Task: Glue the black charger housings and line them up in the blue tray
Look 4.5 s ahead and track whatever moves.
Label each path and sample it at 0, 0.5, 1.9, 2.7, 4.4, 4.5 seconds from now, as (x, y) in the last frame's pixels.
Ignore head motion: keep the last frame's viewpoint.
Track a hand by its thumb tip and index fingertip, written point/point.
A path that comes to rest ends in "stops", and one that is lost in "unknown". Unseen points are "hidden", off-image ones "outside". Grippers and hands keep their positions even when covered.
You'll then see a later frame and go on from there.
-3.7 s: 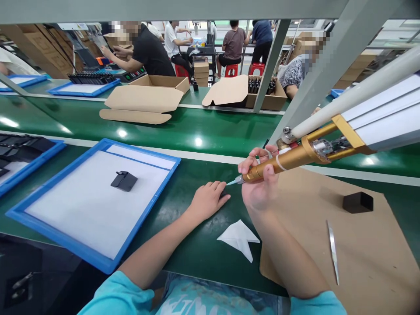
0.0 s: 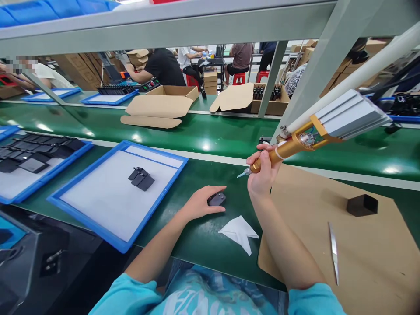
gold glue dispenser: (286, 150) (283, 152) (274, 160) (269, 163) (281, 151) (283, 149)
black charger housing: (217, 199) (215, 199) (207, 190) (207, 191) (216, 188) (216, 188)
black charger housing: (264, 141) (264, 141) (264, 141) (264, 141) (187, 134) (185, 134)
left hand: (224, 206)/(227, 188) (217, 195)/(223, 190) (217, 196)/(216, 185) (220, 198)/(219, 184) (196, 139)/(176, 127) (194, 138)/(175, 128)
right hand: (264, 152)/(267, 150) (261, 154)/(264, 152) (249, 165)/(249, 160) (255, 170)/(253, 154) (263, 157)/(266, 145) (262, 156)/(267, 144)

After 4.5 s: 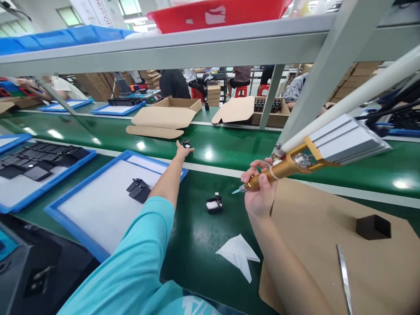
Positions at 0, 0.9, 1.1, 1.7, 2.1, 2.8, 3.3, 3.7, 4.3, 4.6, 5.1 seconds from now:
gold glue dispenser: (282, 169) (281, 171) (291, 175) (314, 172) (314, 172) (314, 172) (314, 172) (314, 172) (314, 172) (314, 172) (332, 179)
black charger housing: (214, 205) (209, 211) (207, 210) (207, 225) (221, 236) (228, 248) (218, 224) (211, 213) (212, 214) (206, 214) (206, 223)
black charger housing: (186, 145) (226, 188) stops
left hand: (196, 150)/(177, 139) (214, 222)/(217, 194) (216, 214)/(216, 200) (223, 232)/(225, 213) (230, 249)/(237, 230) (229, 263)/(239, 245) (223, 233)/(227, 219) (217, 223)/(219, 207) (218, 226)/(221, 210) (218, 221)/(219, 202) (219, 225)/(228, 209)
right hand: (261, 174)/(266, 162) (265, 170)/(270, 162) (273, 170)/(281, 164) (283, 225)/(303, 216) (230, 257)/(227, 241) (231, 274)/(229, 260) (245, 240)/(246, 240) (236, 246)/(235, 245) (244, 236)/(247, 227) (298, 215)/(315, 206) (329, 190)/(351, 165)

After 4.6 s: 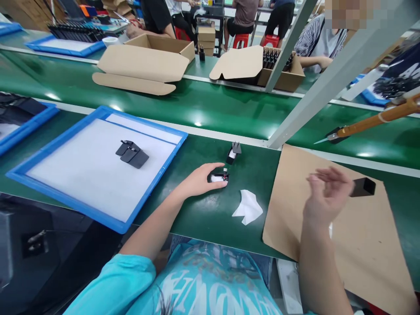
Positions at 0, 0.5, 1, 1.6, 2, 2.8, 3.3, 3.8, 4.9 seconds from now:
gold glue dispenser: (377, 120) (370, 137) (341, 141) (327, 128) (324, 129) (332, 129) (330, 130) (330, 132) (336, 132)
black charger housing: (219, 177) (221, 184) (222, 183) (222, 186) (215, 182) (145, 158) (146, 162) stops
black charger housing: (234, 153) (234, 153) (234, 153) (234, 153) (234, 153) (234, 153) (233, 151) hidden (256, 142)
black charger housing: (336, 136) (336, 136) (336, 136) (336, 136) (336, 136) (336, 136) (336, 136) (336, 136) (241, 138)
left hand: (226, 184)/(225, 167) (229, 188)/(238, 173) (229, 186)/(232, 181) (228, 191)/(228, 182) (211, 164)/(214, 161) (152, 159)/(148, 146) (237, 164)/(233, 140) unknown
right hand: (310, 177)/(330, 168) (345, 154)/(383, 126) (318, 140)/(320, 139) (293, 128)/(291, 131) (296, 127)/(294, 131) (293, 129)/(293, 131) (294, 129)/(293, 130) (292, 131)/(291, 133) (289, 132)/(291, 133)

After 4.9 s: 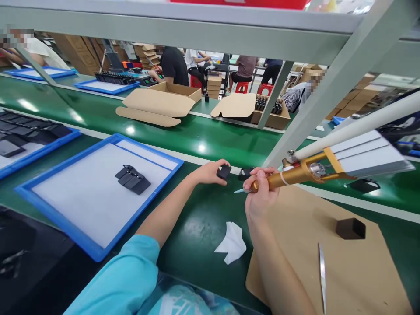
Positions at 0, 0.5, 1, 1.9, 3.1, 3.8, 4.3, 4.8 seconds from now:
gold glue dispenser: (292, 176) (286, 177) (287, 177) (285, 181) (280, 184) (278, 188) (282, 182) (282, 182)
black charger housing: (224, 171) (207, 206) (204, 208) (212, 200) (212, 203) (213, 203) (207, 200) (208, 206)
left hand: (226, 184)/(230, 167) (213, 209)/(218, 194) (211, 208)/(218, 196) (214, 207)/(215, 195) (217, 210)/(218, 195) (219, 213)/(219, 197) (213, 208)/(215, 191) (215, 212)/(222, 201)
right hand: (261, 171)/(265, 171) (256, 173)/(259, 173) (256, 173)/(259, 173) (253, 179)/(254, 172) (258, 193)/(253, 177) (254, 198)/(251, 180) (256, 188)/(256, 179) (257, 186)/(257, 177)

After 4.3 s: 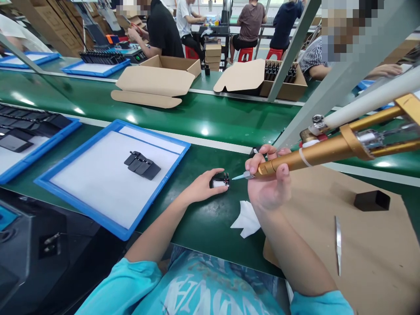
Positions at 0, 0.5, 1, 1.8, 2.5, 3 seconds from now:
black charger housing: (220, 181) (221, 187) (222, 187) (157, 170) (159, 176) (159, 176)
left hand: (226, 188)/(226, 172) (228, 192)/(236, 182) (231, 191)/(231, 185) (168, 170)/(165, 155) (155, 177)/(137, 150) (154, 175)/(135, 148)

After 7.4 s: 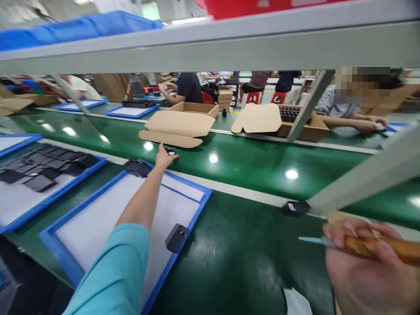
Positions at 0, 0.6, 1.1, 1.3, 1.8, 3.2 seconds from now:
gold glue dispenser: (410, 252) outside outside (419, 250) outside outside
black charger housing: (170, 153) (252, 273) (256, 259) (250, 256) (266, 243) (273, 257)
left hand: (180, 156)/(163, 143) (243, 294)/(262, 243) (256, 259)/(250, 229) (258, 268)/(255, 248) (274, 257)/(266, 239) (279, 270)/(278, 247)
right hand: (376, 243)/(395, 242) (375, 234)/(375, 227) (368, 242)/(367, 231) (368, 248)/(372, 234) (402, 288)/(363, 247) outside/(376, 259)

